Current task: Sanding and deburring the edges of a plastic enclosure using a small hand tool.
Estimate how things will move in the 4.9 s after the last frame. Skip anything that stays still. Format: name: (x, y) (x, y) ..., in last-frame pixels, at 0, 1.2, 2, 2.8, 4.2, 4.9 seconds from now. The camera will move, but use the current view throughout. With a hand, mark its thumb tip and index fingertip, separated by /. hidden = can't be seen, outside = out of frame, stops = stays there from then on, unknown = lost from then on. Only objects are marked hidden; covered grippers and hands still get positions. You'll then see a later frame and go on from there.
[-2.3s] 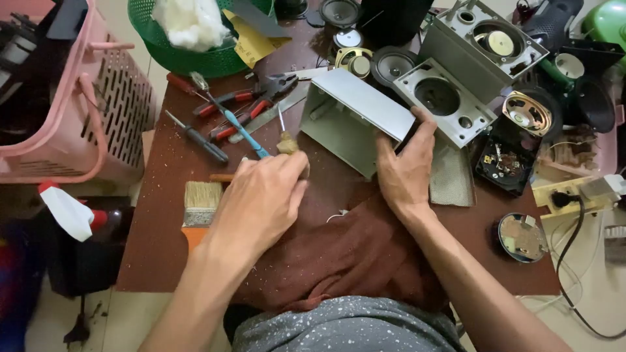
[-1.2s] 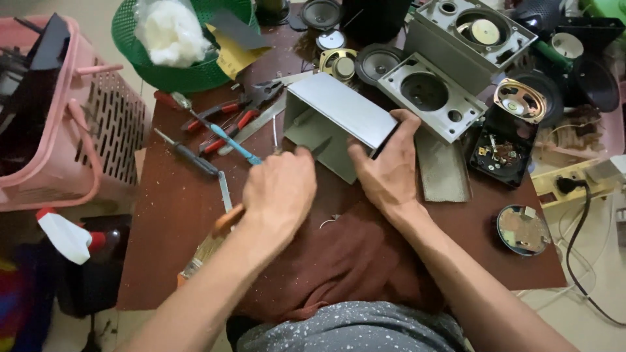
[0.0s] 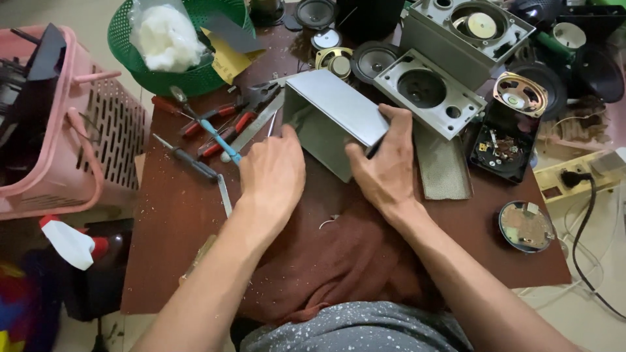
left hand: (284, 151)/(285, 149) (303, 165)/(299, 175) (300, 159)/(294, 177) (294, 149)/(288, 164) (302, 165)/(304, 160) (311, 156)/(302, 181)
right hand: (351, 143)/(381, 106) (349, 133)/(379, 109) (344, 132)/(376, 109) (345, 130)/(377, 108) stops

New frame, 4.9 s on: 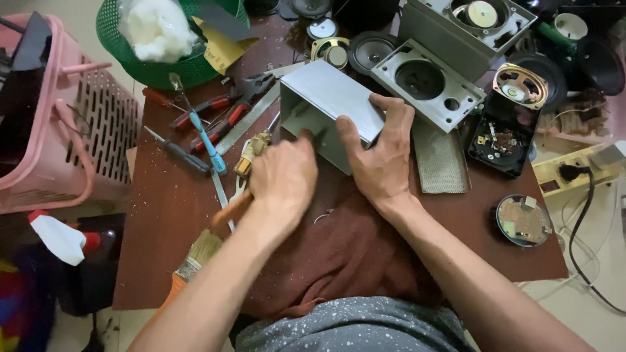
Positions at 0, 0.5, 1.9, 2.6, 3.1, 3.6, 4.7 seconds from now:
small knife with orange wooden handle: (264, 180) (248, 165) (262, 156) (256, 179) (241, 189) (277, 179) (278, 184)
left hand: (307, 150)/(299, 175) (280, 143)/(281, 154) (279, 150)/(280, 151) (279, 164)/(284, 171) (276, 155)/(276, 162) (293, 169)/(298, 158) (300, 174)/(303, 162)

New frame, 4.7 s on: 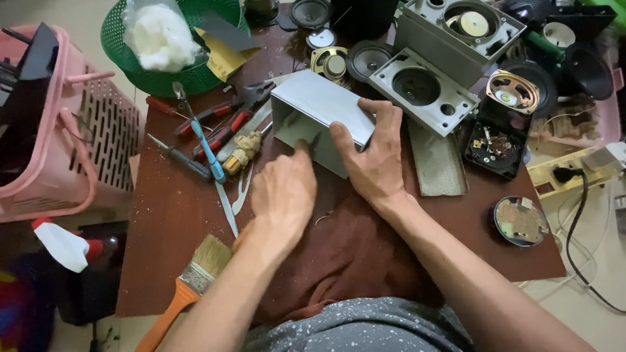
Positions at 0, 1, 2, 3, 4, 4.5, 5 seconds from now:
left hand: (301, 177)/(302, 166) (317, 174)/(314, 172) (303, 172)/(305, 165) (311, 178)/(315, 167) (291, 171)/(292, 172) (305, 182)/(305, 182) (292, 165)/(288, 155)

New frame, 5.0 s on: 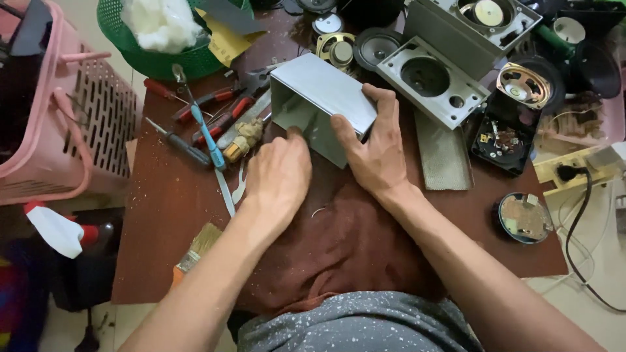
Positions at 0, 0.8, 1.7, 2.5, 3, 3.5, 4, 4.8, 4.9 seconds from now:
left hand: (295, 153)/(291, 143) (296, 160)/(295, 163) (301, 167)/(302, 165) (305, 165)/(305, 179) (295, 161)/(298, 171) (301, 163)/(303, 170) (304, 162)/(304, 174) (304, 162)/(304, 170) (301, 161)/(302, 165)

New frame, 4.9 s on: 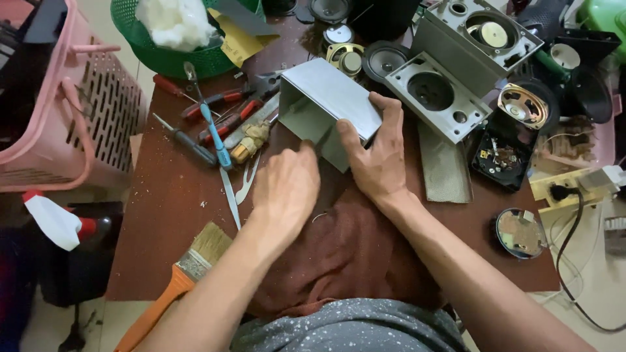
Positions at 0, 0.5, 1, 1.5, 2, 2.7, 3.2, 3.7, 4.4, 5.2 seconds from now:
small knife with orange wooden handle: (293, 174) (292, 168) (286, 158) (284, 158) (282, 186) (319, 162) (257, 165) (264, 176) (304, 194) (296, 190)
left hand: (307, 166)/(306, 171) (305, 167)/(306, 170) (297, 150)/(299, 162) (294, 144)/(294, 159) (297, 153)/(299, 162) (309, 152)/(305, 118) (298, 136)/(289, 133) (298, 136)/(297, 126) (319, 161)/(327, 152) (309, 157)/(319, 148)
right hand: (338, 120)/(372, 96) (337, 122)/(373, 97) (340, 121)/(373, 96) (339, 121)/(372, 95) (347, 112)/(374, 94) (369, 91)/(380, 87) (365, 96)/(379, 88) (365, 97)/(379, 88) (362, 103)/(377, 88) (354, 109)/(373, 91)

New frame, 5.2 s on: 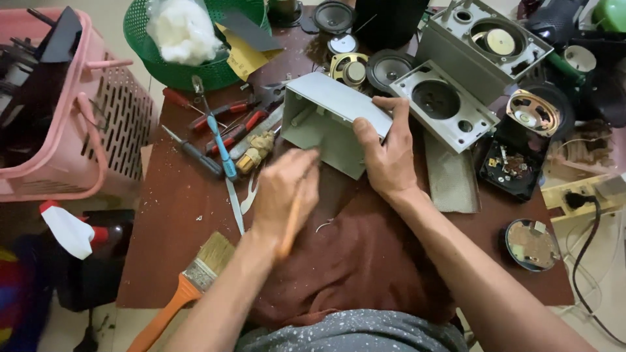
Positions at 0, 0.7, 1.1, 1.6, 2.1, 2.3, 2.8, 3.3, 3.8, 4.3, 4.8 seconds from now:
small knife with orange wooden handle: (299, 200) (309, 210) (300, 197) (321, 210) (311, 205) (313, 196) (321, 209) (319, 211) (314, 195) (329, 212) (316, 199)
left hand: (312, 168)/(322, 158) (324, 178)/(332, 168) (309, 166)/(317, 158) (331, 179)/(341, 175) (333, 174)/(339, 170) (317, 165)/(328, 159) (331, 177)/(340, 174) (333, 179)/(345, 175) (318, 167)/(329, 167) (332, 185)/(337, 186) (318, 173)/(326, 167)

